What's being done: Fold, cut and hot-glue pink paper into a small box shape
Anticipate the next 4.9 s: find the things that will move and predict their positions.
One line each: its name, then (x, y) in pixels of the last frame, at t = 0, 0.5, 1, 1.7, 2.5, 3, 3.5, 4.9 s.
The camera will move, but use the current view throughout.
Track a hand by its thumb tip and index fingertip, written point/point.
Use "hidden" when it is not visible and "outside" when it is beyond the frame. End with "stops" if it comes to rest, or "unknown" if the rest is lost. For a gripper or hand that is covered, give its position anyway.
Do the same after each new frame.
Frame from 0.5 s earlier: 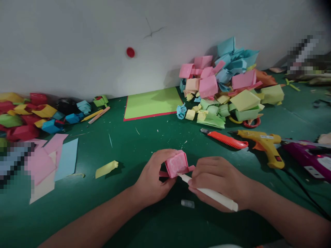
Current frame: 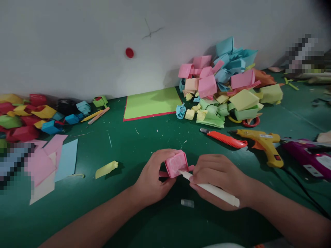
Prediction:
white marker pen: (212, 189) (215, 187) (213, 189) (211, 191) (213, 191) (209, 182) (210, 183) (220, 185)
right hand: (195, 183)/(198, 189) (198, 182)/(202, 188) (197, 185)/(200, 189) (195, 186)/(199, 192) (195, 187)/(197, 190) (194, 177)/(193, 179) (195, 177)/(195, 181) (203, 181)/(202, 187)

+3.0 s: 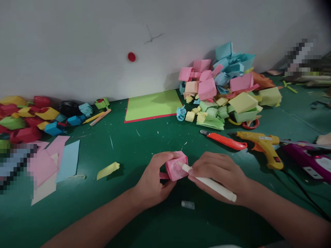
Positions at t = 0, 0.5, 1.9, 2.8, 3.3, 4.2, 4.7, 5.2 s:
pink folded paper box figure: (177, 167) (177, 167) (178, 167) (167, 150) (162, 148) (161, 159) stops
white marker pen: (209, 183) (210, 183) (219, 185) (219, 187) (217, 184) (222, 180) (229, 183) (229, 186)
clear marker cap: (188, 205) (188, 205) (188, 205) (188, 205) (188, 205) (182, 196) (179, 191) (180, 194)
left hand: (174, 176)/(177, 157) (174, 176)/(177, 157) (176, 177)/(176, 158) (158, 158)/(170, 148) (167, 167)/(171, 150) (193, 202)/(195, 197) (182, 198)/(179, 199) (182, 198)/(175, 202)
right hand: (194, 178)/(193, 179) (195, 178)/(195, 181) (203, 182)/(202, 187) (202, 182)/(200, 186) (202, 181)/(200, 185) (205, 174)/(202, 175) (213, 188)/(217, 190) (211, 193)/(214, 194)

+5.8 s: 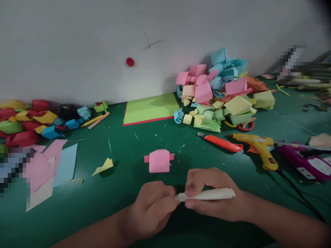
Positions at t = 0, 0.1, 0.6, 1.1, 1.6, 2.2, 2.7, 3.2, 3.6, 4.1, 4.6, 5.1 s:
pink folded paper box figure: (159, 161) (159, 161) (159, 161) (159, 161) (166, 149) (181, 133) (178, 136) (179, 136) (183, 132) stops
white marker pen: (206, 195) (206, 196) (208, 198) (134, 131) (102, 137) (102, 137) (97, 143) (102, 148) stops
left hand: (171, 200)/(175, 210) (171, 202)/(176, 210) (174, 202)/(179, 207) (123, 152)/(121, 145) (96, 149)/(93, 144) (97, 150)/(93, 145) (94, 148)/(89, 143) (104, 150)/(96, 143) (159, 151)/(158, 130) (180, 145)/(177, 136) (178, 139)/(173, 138) (176, 131)/(170, 127)
right hand: (187, 208)/(194, 202) (186, 206)/(194, 202) (182, 214)/(186, 202) (172, 181)/(169, 144) (175, 156)/(172, 140) (187, 138)/(188, 125) (185, 141)/(186, 128) (186, 139)/(187, 127) (189, 132)/(191, 124) (189, 136)/(191, 123) (191, 135)/(191, 125) (192, 133)/(193, 125)

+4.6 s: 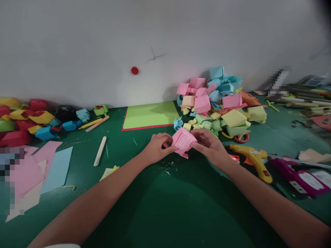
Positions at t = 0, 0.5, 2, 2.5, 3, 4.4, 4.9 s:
pink folded paper box figure: (183, 141) (184, 139) (238, 86) (219, 84) hidden (220, 172) hidden
left hand: (178, 148)/(173, 146) (176, 140)/(170, 136) (196, 189)/(196, 194) (193, 183)/(195, 185) (192, 184)/(195, 185) unknown
right hand: (191, 144)/(192, 134) (192, 143)/(193, 134) (242, 89)/(259, 78) (224, 82)/(236, 72) unknown

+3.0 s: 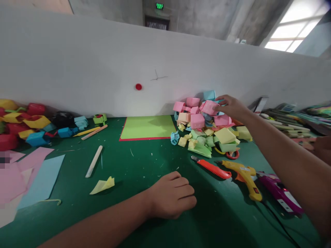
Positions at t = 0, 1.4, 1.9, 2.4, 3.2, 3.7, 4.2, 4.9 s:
pink folded paper box figure: hidden (216, 188) hidden hidden (208, 101) (213, 109) (213, 109) (208, 106)

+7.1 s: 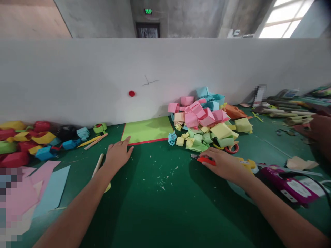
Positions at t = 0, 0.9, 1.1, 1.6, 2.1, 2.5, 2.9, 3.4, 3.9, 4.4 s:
orange utility knife: (206, 161) (202, 164) (197, 172) (194, 185) (194, 188) (193, 189) (193, 193) (194, 194) (192, 195) (190, 195)
left hand: (131, 147)/(129, 138) (126, 145)/(127, 142) (127, 144)/(127, 141) (128, 144)/(126, 138) (128, 144)/(128, 141) (130, 144)/(128, 138) (130, 144)/(128, 141) (129, 146)/(128, 143) stops
right hand: (204, 161)/(199, 158) (200, 164)/(197, 162) (194, 174)/(191, 169) (187, 186)/(183, 181) stops

